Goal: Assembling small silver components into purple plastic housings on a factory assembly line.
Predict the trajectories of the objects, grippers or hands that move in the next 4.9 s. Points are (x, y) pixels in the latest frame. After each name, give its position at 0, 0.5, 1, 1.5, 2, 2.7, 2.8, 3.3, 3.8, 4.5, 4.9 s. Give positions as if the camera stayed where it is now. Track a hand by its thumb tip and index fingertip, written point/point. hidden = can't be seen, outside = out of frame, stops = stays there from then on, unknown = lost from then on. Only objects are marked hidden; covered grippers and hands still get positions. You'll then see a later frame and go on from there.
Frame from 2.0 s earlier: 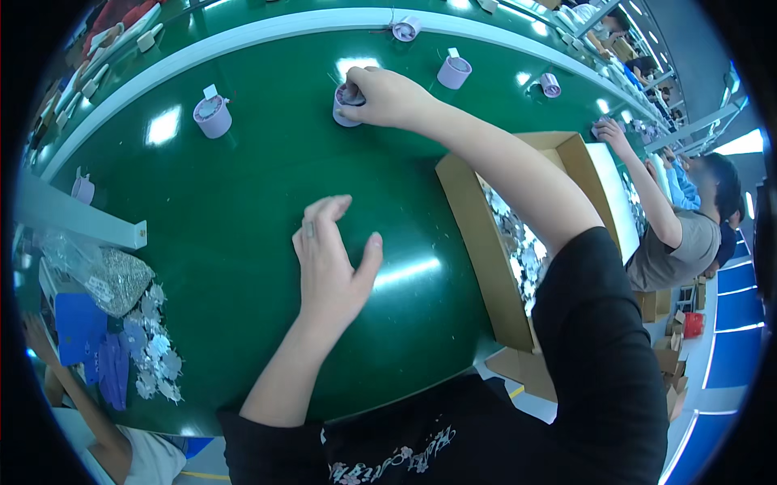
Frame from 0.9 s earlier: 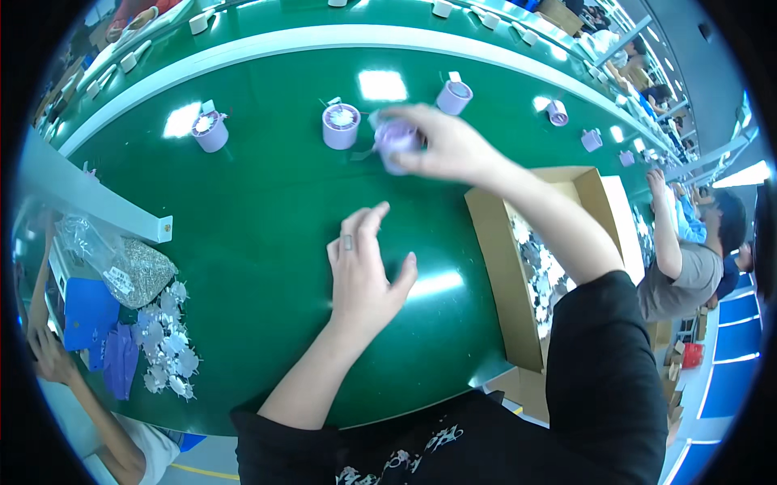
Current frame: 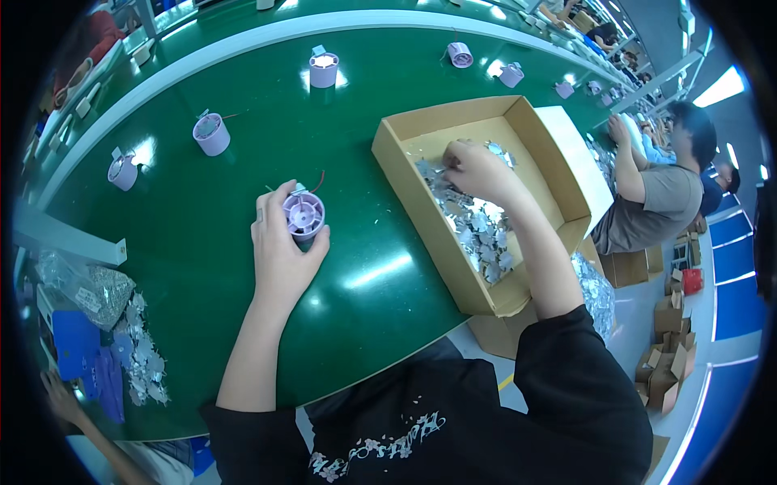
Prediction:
purple plastic housing: (303, 216) (306, 221) (304, 222) (301, 224) (293, 218) (279, 207) (278, 164) (245, 128) stops
purple plastic housing: (460, 55) (460, 55) (460, 55) (460, 55) (460, 55) (460, 55) (460, 55) (380, 56) (319, 136) (338, 226) (333, 223)
silver notched plate: hidden hidden (294, 215) (284, 222) (286, 219) (276, 205) (276, 155) (243, 120) stops
left hand: (316, 229)/(288, 183) (331, 237)/(304, 192) stops
right hand: (447, 175)/(447, 164) (327, 218)/(321, 204) (343, 228)/(344, 204) (329, 231)/(333, 208) (329, 228)/(327, 202) (298, 228)/(292, 196) (286, 174)/(294, 150) (373, 57)/(369, 31) (313, 142)/(319, 123) (337, 193)/(354, 183) (451, 152)/(447, 143)

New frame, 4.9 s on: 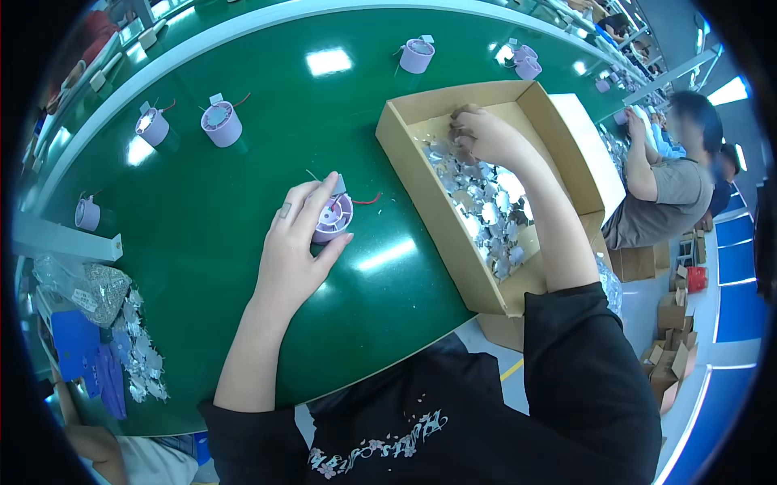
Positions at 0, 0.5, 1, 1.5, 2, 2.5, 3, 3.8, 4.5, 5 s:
purple plastic housing: (331, 217) (318, 238) (318, 244) (317, 249) (318, 248) (318, 246) (237, 143) (163, 161) stops
purple plastic housing: (524, 56) (524, 56) (524, 56) (524, 56) (524, 56) (524, 56) (524, 56) (446, 48) (294, 222) (305, 218)
silver notched plate: hidden (314, 220) (328, 242) (327, 244) (314, 249) (314, 244) (238, 135) (156, 154) stops
left hand: (344, 237)/(333, 176) (338, 254)/(333, 183) (324, 214)/(336, 181) (327, 224)/(326, 182) (347, 267)/(337, 189) (349, 266)/(333, 190) (293, 202)/(252, 164) (295, 206)/(286, 180) (336, 232)/(300, 165) (336, 232)/(295, 164)
right hand: (461, 138)/(456, 128) (373, 204)/(369, 190) (367, 249)/(364, 234) (365, 249)/(364, 233) (357, 252)/(354, 232) (362, 250)/(359, 226) (253, 145)/(262, 116) (431, 62)/(452, 52) (320, 208)/(323, 186) (319, 190)/(322, 174)

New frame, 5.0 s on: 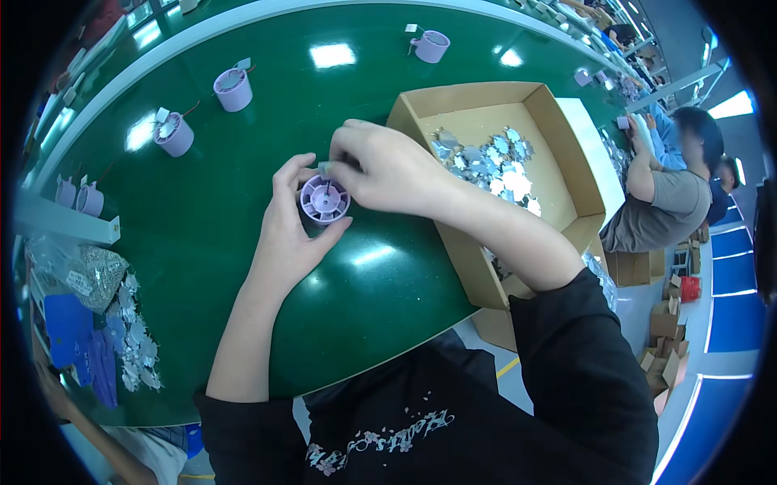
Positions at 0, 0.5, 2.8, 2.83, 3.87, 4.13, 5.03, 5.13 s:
purple plastic housing: (323, 200) (332, 199) (231, 150) (225, 134) (172, 112) stops
silver notched plate: hidden hidden (230, 146) (226, 126) (167, 104) stops
left hand: (344, 222)/(308, 150) (340, 223)/(329, 160) (309, 185)/(260, 141) (306, 185)/(262, 142) (323, 210)/(325, 195) (336, 230)/(341, 216) (334, 236)/(338, 222) (334, 233)/(338, 221)
right hand: (331, 177)/(334, 161) (450, 140)/(453, 124) (269, 144)/(287, 115) (259, 134)/(277, 105) (361, 240)/(360, 219) (367, 250)/(348, 217) (365, 262)/(343, 227) (366, 262)/(342, 227)

